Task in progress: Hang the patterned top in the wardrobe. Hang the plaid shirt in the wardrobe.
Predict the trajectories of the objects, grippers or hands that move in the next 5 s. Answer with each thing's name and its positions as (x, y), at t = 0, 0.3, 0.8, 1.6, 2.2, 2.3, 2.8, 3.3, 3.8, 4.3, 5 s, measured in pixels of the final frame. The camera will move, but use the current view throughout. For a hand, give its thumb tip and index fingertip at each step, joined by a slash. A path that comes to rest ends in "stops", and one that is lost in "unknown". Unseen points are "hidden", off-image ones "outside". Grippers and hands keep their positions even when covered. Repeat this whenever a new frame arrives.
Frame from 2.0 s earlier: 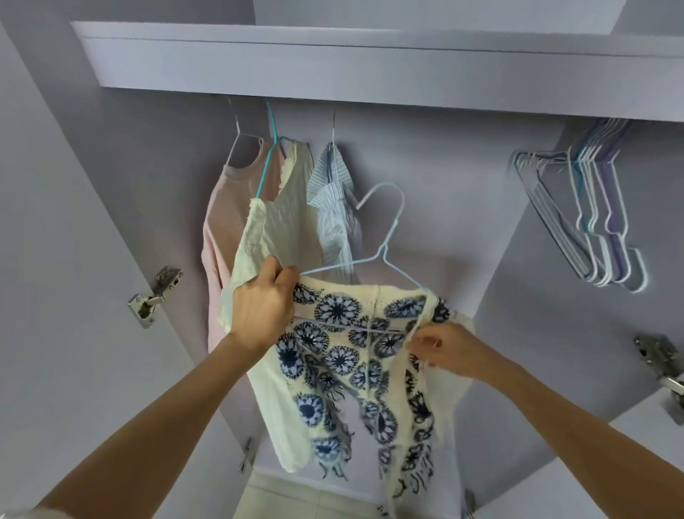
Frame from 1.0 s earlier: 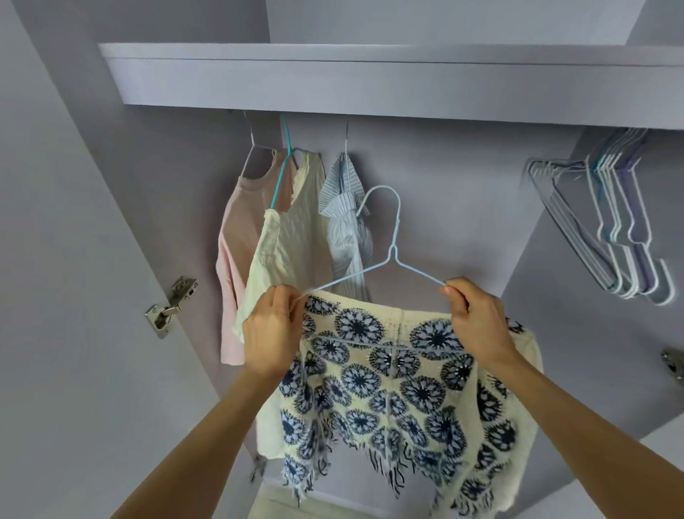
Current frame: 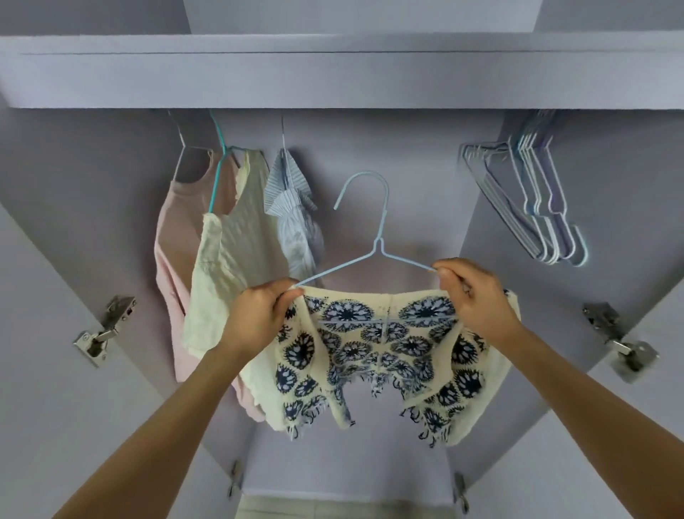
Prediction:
cream top with blue floral pattern: (385, 348) (371, 373) (448, 417) (355, 287) (301, 279) (298, 279) (297, 289) stops
light blue wire hanger: (378, 248) (374, 258) (443, 323) (362, 185) (290, 170) (286, 168) (290, 174) stops
blue striped shirt: (293, 214) (293, 214) (306, 242) (279, 251) (269, 244) (270, 244) (274, 231) stops
left hand: (297, 286)/(296, 289) (295, 289)/(296, 292) (327, 244)/(297, 234) (256, 213)/(251, 202) (249, 230)/(246, 200) (251, 232)/(245, 203) (193, 337)/(181, 311) unknown
right hand: (442, 269)/(430, 263) (458, 302)/(445, 291) (520, 347)/(510, 348) (375, 233)/(367, 240) (304, 219)/(299, 221) (303, 222)/(298, 223) (261, 325)/(249, 318) outside unknown

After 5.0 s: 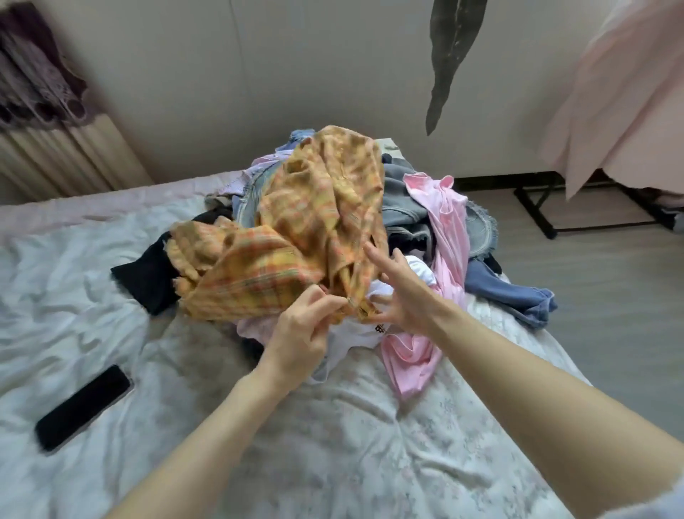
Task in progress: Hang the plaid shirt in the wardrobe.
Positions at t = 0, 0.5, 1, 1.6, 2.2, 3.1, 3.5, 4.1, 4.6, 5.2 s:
orange plaid shirt: (299, 235) outside hidden hidden hidden hidden hidden hidden hidden hidden
left hand: (322, 309)/(342, 300) outside/(676, 443) unknown
right hand: (356, 248)/(373, 250) outside unknown

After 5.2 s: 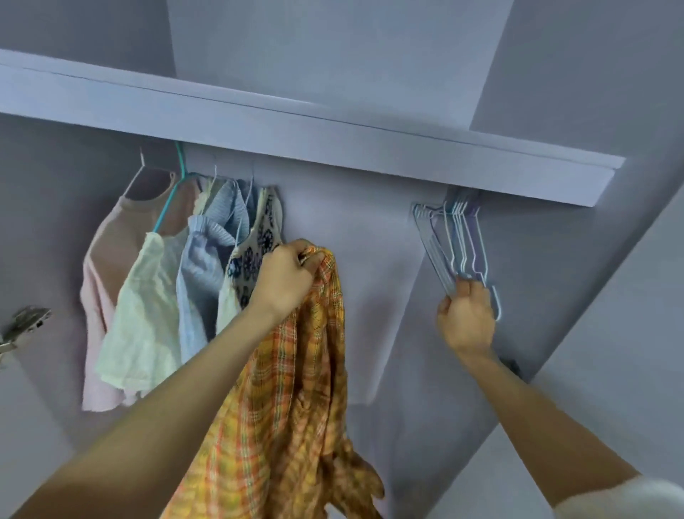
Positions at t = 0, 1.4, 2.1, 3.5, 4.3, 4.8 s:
orange plaid shirt: (289, 407) (263, 438) (214, 442) (243, 407) (200, 444) (224, 422)
white hanger with metal hook: (449, 251) (372, 331) (353, 405) (309, 345) (263, 389) (244, 351)
left hand: (318, 251)/(313, 267) (264, 310)/(267, 309) (225, 301)/(216, 323) (268, 331)/(271, 327) (244, 348)/(235, 338) (200, 345)/(195, 321)
right hand: (454, 302)/(463, 281) (355, 353)/(367, 375) (356, 364)/(360, 400) (310, 334)/(302, 338) (240, 392)/(240, 388) (307, 309)/(308, 313)

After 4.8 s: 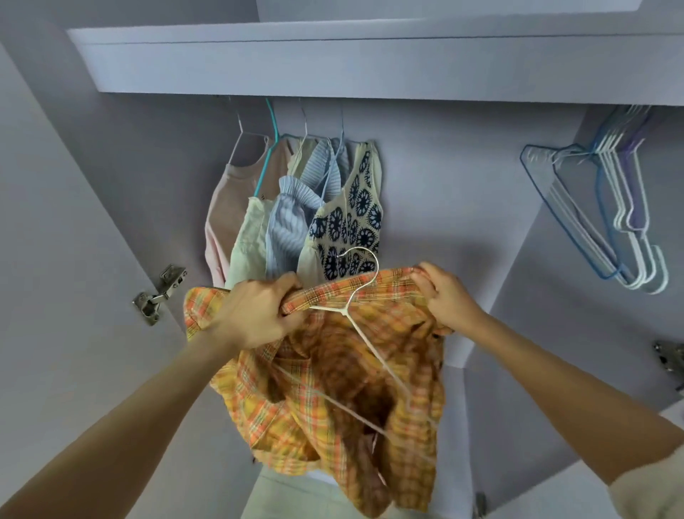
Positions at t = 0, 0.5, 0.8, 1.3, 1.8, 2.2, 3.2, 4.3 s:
orange plaid shirt: (331, 380) (341, 363) (346, 349) (329, 357) (349, 362) (361, 368) (462, 382) (441, 379)
white hanger with metal hook: (346, 315) (347, 279) (333, 241) (374, 264) (433, 232) (461, 244) (537, 247) (456, 262)
left hand: (306, 307)/(299, 283) (321, 283)/(294, 298) (309, 245)/(288, 273) (339, 268)/(304, 295) (298, 330)/(286, 333) (289, 311)/(276, 337) (456, 315)/(455, 334) (383, 285)/(380, 301)
right hand: (408, 273)/(409, 277) (454, 292)/(454, 280) (417, 282)/(425, 268) (374, 228)/(364, 241) (445, 229)/(432, 220) (465, 245)/(457, 238) (512, 218)/(499, 230) (443, 225)/(435, 235)

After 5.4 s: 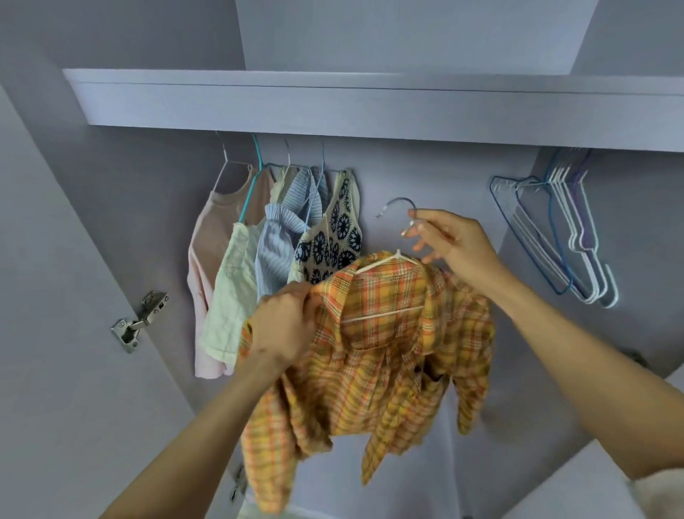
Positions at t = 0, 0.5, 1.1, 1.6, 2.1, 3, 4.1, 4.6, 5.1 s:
cream top with blue floral pattern: (331, 235) (331, 235) (331, 235) (331, 235) (331, 235) (331, 235) (320, 276) (292, 292) (297, 299)
light blue wire hanger: (322, 173) (322, 173) (322, 173) (322, 173) (322, 173) (322, 173) (324, 176) (298, 183) (296, 180)
orange plaid shirt: (363, 358) (349, 371) (376, 378) (365, 386) (370, 374) (368, 394) (389, 320) (344, 294) (338, 294)
white hanger with metal hook: (397, 258) (371, 258) (392, 270) (378, 273) (375, 257) (396, 287) (386, 210) (346, 174) (327, 167)
blue striped shirt: (286, 227) (286, 227) (286, 227) (286, 227) (286, 227) (286, 227) (288, 243) (271, 231) (274, 227)
left hand: (315, 288)/(309, 291) (289, 280)/(282, 288) (305, 289)/(296, 305) (300, 293)/(303, 299) (302, 286)/(303, 299) (319, 304)/(316, 315) (310, 239)/(309, 229) (293, 239)/(295, 232) (304, 256)/(304, 230)
right hand: (416, 224)/(404, 221) (469, 293)/(465, 301) (479, 278)/(489, 297) (453, 329)/(452, 325) (479, 349)/(486, 344) (468, 342)/(485, 353) (407, 270)/(404, 261) (358, 217)/(363, 203) (324, 233)/(338, 211)

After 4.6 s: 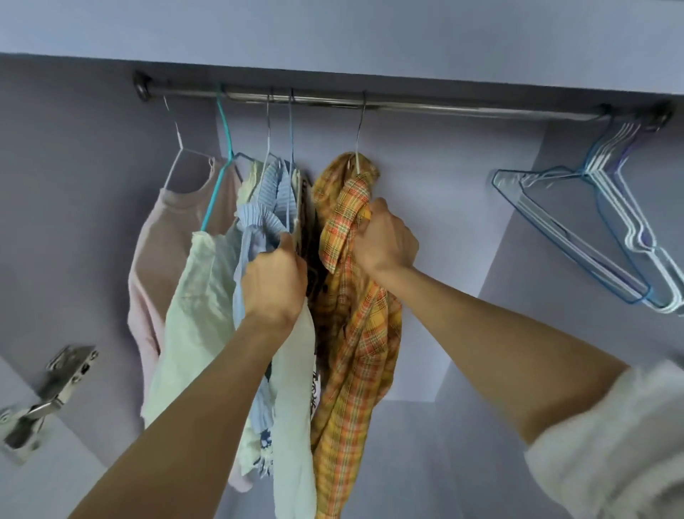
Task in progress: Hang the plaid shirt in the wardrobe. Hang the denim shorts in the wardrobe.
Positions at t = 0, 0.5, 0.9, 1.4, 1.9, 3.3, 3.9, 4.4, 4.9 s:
cream top with blue floral pattern: (297, 332) (302, 340) (335, 359) hidden hidden hidden hidden hidden hidden
light blue wire hanger: (291, 171) (294, 163) (335, 159) hidden hidden hidden hidden hidden hidden
orange plaid shirt: (355, 321) (352, 324) (399, 341) hidden hidden hidden hidden hidden hidden
white hanger with metal hook: (358, 158) (337, 145) (385, 148) hidden hidden hidden hidden hidden hidden
blue striped shirt: (262, 241) (265, 236) (302, 260) hidden hidden hidden hidden hidden hidden
left hand: (282, 252)/(282, 241) (301, 274)/(297, 238) (166, 517)/(137, 456) unknown
right hand: (369, 218)/(371, 199) (327, 240)/(340, 211) (281, 462)/(261, 435) unknown

